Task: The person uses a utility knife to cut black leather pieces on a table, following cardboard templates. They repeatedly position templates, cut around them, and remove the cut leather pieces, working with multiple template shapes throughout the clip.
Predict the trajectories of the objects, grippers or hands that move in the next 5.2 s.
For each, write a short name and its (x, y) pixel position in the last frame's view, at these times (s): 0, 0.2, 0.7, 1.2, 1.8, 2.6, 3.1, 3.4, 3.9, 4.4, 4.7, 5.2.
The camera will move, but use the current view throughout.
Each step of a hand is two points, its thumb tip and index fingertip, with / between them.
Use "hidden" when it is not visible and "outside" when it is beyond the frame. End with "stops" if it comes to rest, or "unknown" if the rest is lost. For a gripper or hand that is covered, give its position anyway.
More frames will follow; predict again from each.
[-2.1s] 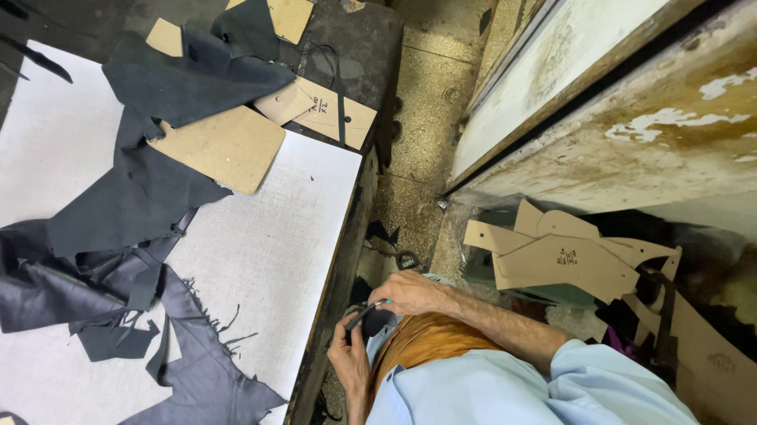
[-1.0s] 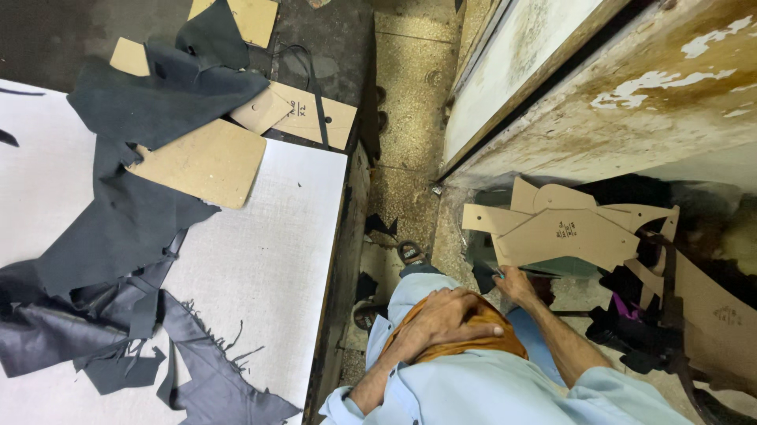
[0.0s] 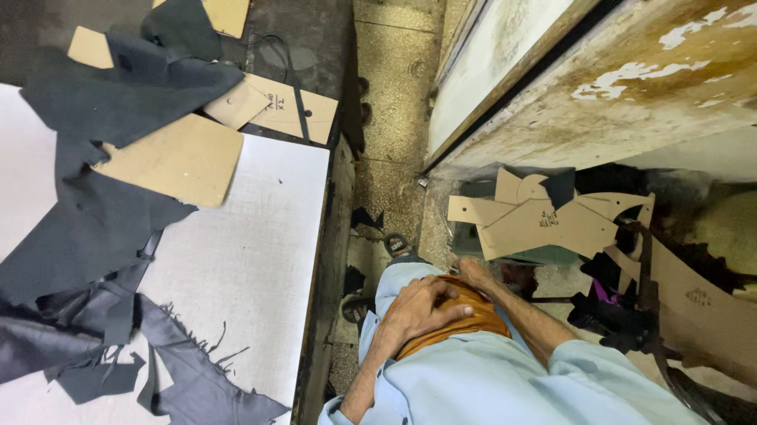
teal utility knife: (454, 269) (457, 266) (391, 289) (314, 271) (285, 266) (279, 311) (280, 357) (290, 348) (289, 362) (308, 332) (310, 324) (305, 312)
ragged pointed black leather scrap: (201, 390) (201, 390) (201, 390) (201, 390) (201, 390) (201, 390) (208, 411) outside outside outside stops
left hand: (470, 315)/(451, 299) (450, 325)/(435, 307) (382, 358)/(378, 346) (331, 363)/(322, 345) (225, 266)/(155, 287) outside outside outside outside (304, 356)/(239, 371) (301, 362)/(240, 367) outside
right hand: (434, 275)/(444, 266) (441, 270)/(448, 261) (361, 275)/(354, 278) (306, 282)/(301, 279) (278, 281)/(280, 275) (271, 327)/(267, 315) (283, 378)/(284, 357) (294, 370)/(291, 346) (289, 380)/(284, 359) (294, 346)/(298, 335) (296, 337)/(301, 330) (290, 327)/(296, 322)

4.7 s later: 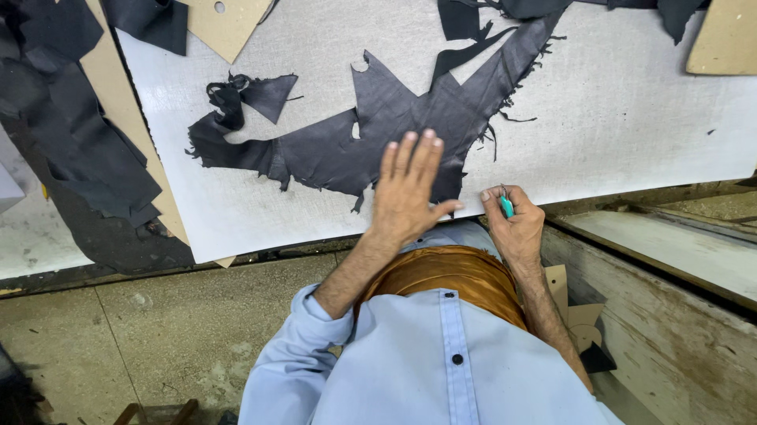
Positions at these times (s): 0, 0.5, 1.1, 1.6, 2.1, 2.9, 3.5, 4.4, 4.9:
teal utility knife: (505, 205) (512, 195) (513, 195) (511, 199) (533, 202) (537, 134) (535, 157) (602, 188) (604, 189)
plain cardboard template with hole: (231, 21) (231, 21) (246, 18) (301, 73) (443, 229) (435, 147) (443, 158) (524, 138) (522, 138)
left hand: (460, 207)/(432, 140) (248, 52)/(191, 20) (279, 33)/outside (255, 111)/(252, 98) (396, 230)/(397, 220) (374, 217)/(350, 189) (369, 216)/(350, 186) (464, 244)/(446, 235) (472, 240)/(449, 238)
right hand: (485, 194)/(488, 195) (489, 182)/(491, 185) (489, 184)/(491, 188) (486, 193)/(488, 184) (506, 206)/(506, 191) (507, 135)/(506, 124) (514, 163)/(514, 148) (580, 165)/(581, 163) (581, 160)/(582, 158)

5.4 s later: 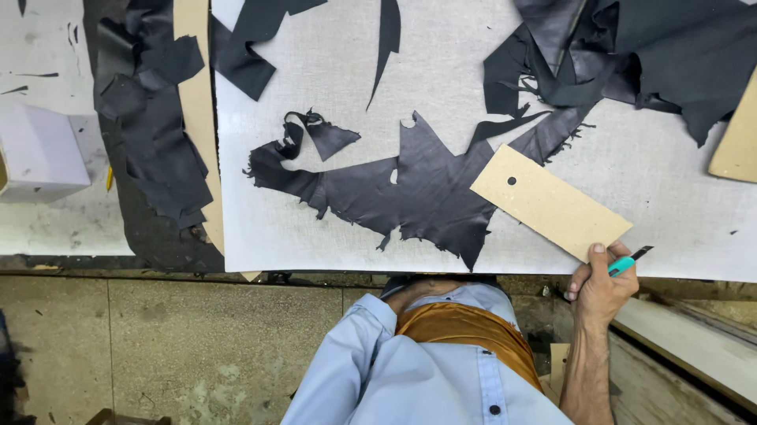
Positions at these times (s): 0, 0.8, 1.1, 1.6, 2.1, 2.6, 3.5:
teal utility knife: (622, 264) (649, 271) (638, 305) outside outside outside (523, 367)
plain cardboard template with hole: (551, 205) (557, 201) (559, 220) (507, 347) outside outside outside
left hand: (486, 284)/(464, 284) (492, 312)/(457, 291) (475, 321)/(454, 296) (454, 363)/(459, 336) (455, 397)/(457, 367) (457, 406)/(459, 373) (448, 315)/(443, 283)
right hand: (599, 239)/(605, 234) (620, 258)/(626, 259) (611, 285)/(615, 286) (526, 416)/(523, 418) outside (504, 414)/(505, 414) (521, 342)/(521, 338)

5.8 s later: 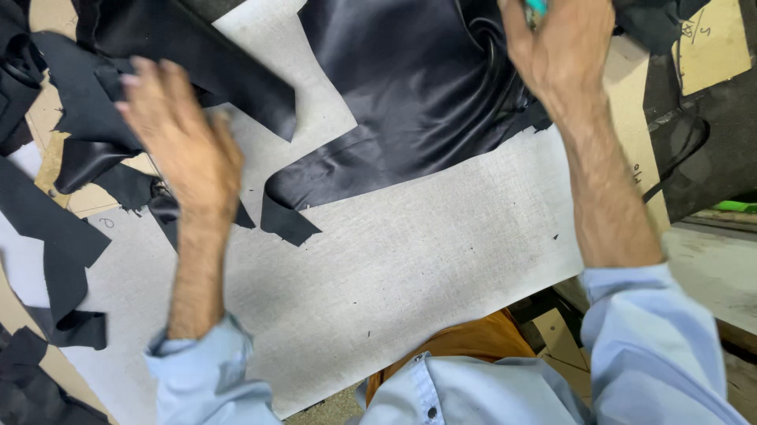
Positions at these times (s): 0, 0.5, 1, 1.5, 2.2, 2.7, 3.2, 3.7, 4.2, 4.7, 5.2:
teal utility knife: (537, 6) (515, 110) (525, 251) (543, 91) (516, 251) (514, 294) (493, 220) (499, 230) (501, 231) (494, 290) (496, 295)
black leather sheet with long straight tail: (414, 89) (423, 98) (417, 274) (287, 174) (379, 230) (387, 241) (363, 312) (342, 322) stops
stack of labeled cardboard templates: (83, 189) (83, 189) (83, 189) (83, 189) (83, 189) (83, 189) (83, 189) (83, 189) (83, 189) (110, 183) (25, 197)
narrow yellowish rounded template: (52, 163) (52, 163) (52, 163) (52, 163) (52, 163) (52, 163) (52, 163) (52, 163) (52, 163) (52, 163) outside
left hand: (229, 105)/(170, 51) (273, 192)/(260, 181) (190, 301)/(192, 296) (116, 314)/(126, 301) (232, 353)/(232, 347) (204, 393)/(182, 388) (391, 272)/(340, 236) (436, 208)/(380, 161) (320, 259)/(263, 234) (93, 181)/(127, 170) (32, 196)/(17, 188)
right hand: (502, 6)/outside (498, 104)/(516, 101) (486, 276)/(470, 267) (492, 122)/(492, 100) (507, 248)/(513, 240) (487, 296)/(494, 274) (473, 225)/(487, 212) (476, 232)/(487, 211) (484, 229)/(491, 213) (481, 274)/(495, 262) (486, 275)/(499, 268)

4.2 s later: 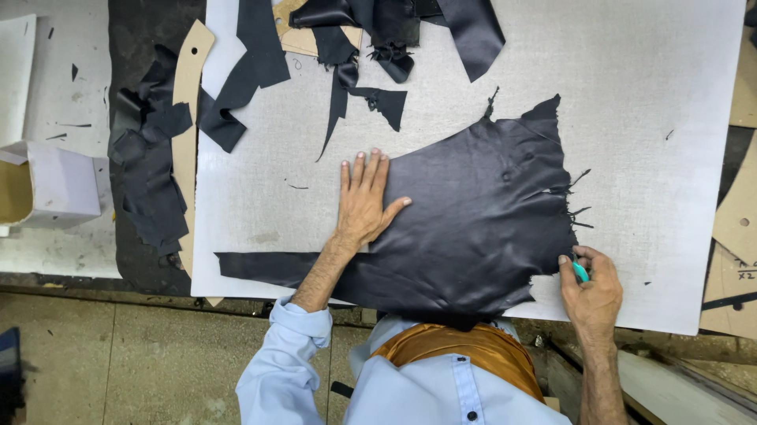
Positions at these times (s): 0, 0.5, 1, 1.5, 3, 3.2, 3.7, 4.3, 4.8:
teal utility knife: (580, 272) (547, 317) (546, 322) (552, 312) (635, 142) (575, 231) (723, 274) outside outside
long irregular black leather sheet: (473, 33) (473, 33) (473, 33) (473, 33) (503, 95) (483, 168) (563, 200) (462, 238) (573, 244)
stack of labeled cardboard templates: (302, 35) (310, 40) (271, 2) (142, 9) (313, 135) (310, 133) (299, 143) (308, 133) (308, 133)
narrow yellowish rounded template: (285, 17) (285, 17) outside (266, 88) stops
left hand: (414, 198)/(385, 150) (301, 32)/(320, 43) (271, 8)/outside (96, 61)/(96, 55) (247, 188)/(240, 188) (245, 185)/(237, 185) (229, 190)/(222, 187) (495, 292)/(551, 282) (438, 205)/(428, 197)
right hand: (564, 261)/(578, 252) (540, 298)/(562, 293) (547, 300)/(563, 300) (547, 296)/(561, 292) (588, 142)/(594, 112) (548, 229)/(559, 205) (657, 264)/(662, 253) (609, 417)/(578, 385) outside

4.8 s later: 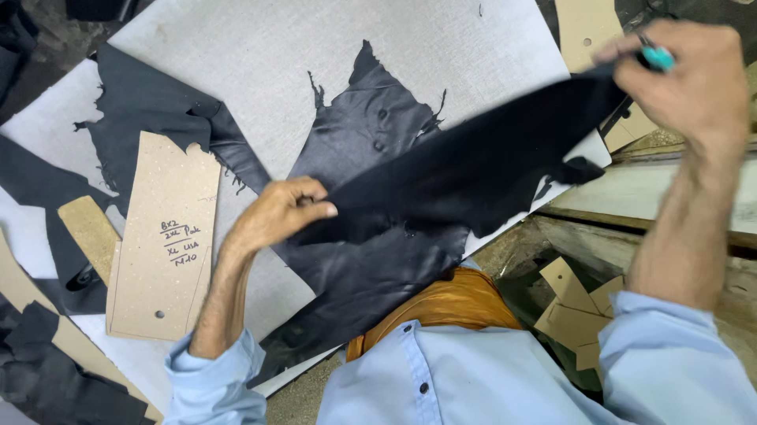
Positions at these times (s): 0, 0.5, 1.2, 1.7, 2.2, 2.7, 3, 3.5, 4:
teal utility knife: (656, 57) (467, 162) (478, 222) (463, 218) (379, 324) (466, 234) (520, 200) (540, 62) (525, 73)
long irregular black leather sheet: (461, 165) (414, 116) stops
stack of labeled cardboard templates: (168, 236) (168, 236) (168, 236) (188, 233) (272, 379) (401, 143) (458, 139) (405, 95) (408, 102)
left hand: (336, 209)/(323, 207) (302, 191)/(287, 173) (243, 219)/(212, 202) (177, 271)/(129, 262) (236, 385)/(233, 365) (363, 275)/(314, 240) (381, 244)/(379, 227) (330, 174)/(303, 152) (340, 191)/(304, 156)
right hand: (628, 65)/(614, 51) (456, 157)/(463, 126) (460, 208)/(464, 185) (443, 207)/(439, 188) (364, 326)/(347, 286) (429, 234)/(422, 222) (482, 192)/(484, 168) (495, 60)/(519, 71) (488, 71)/(500, 76)

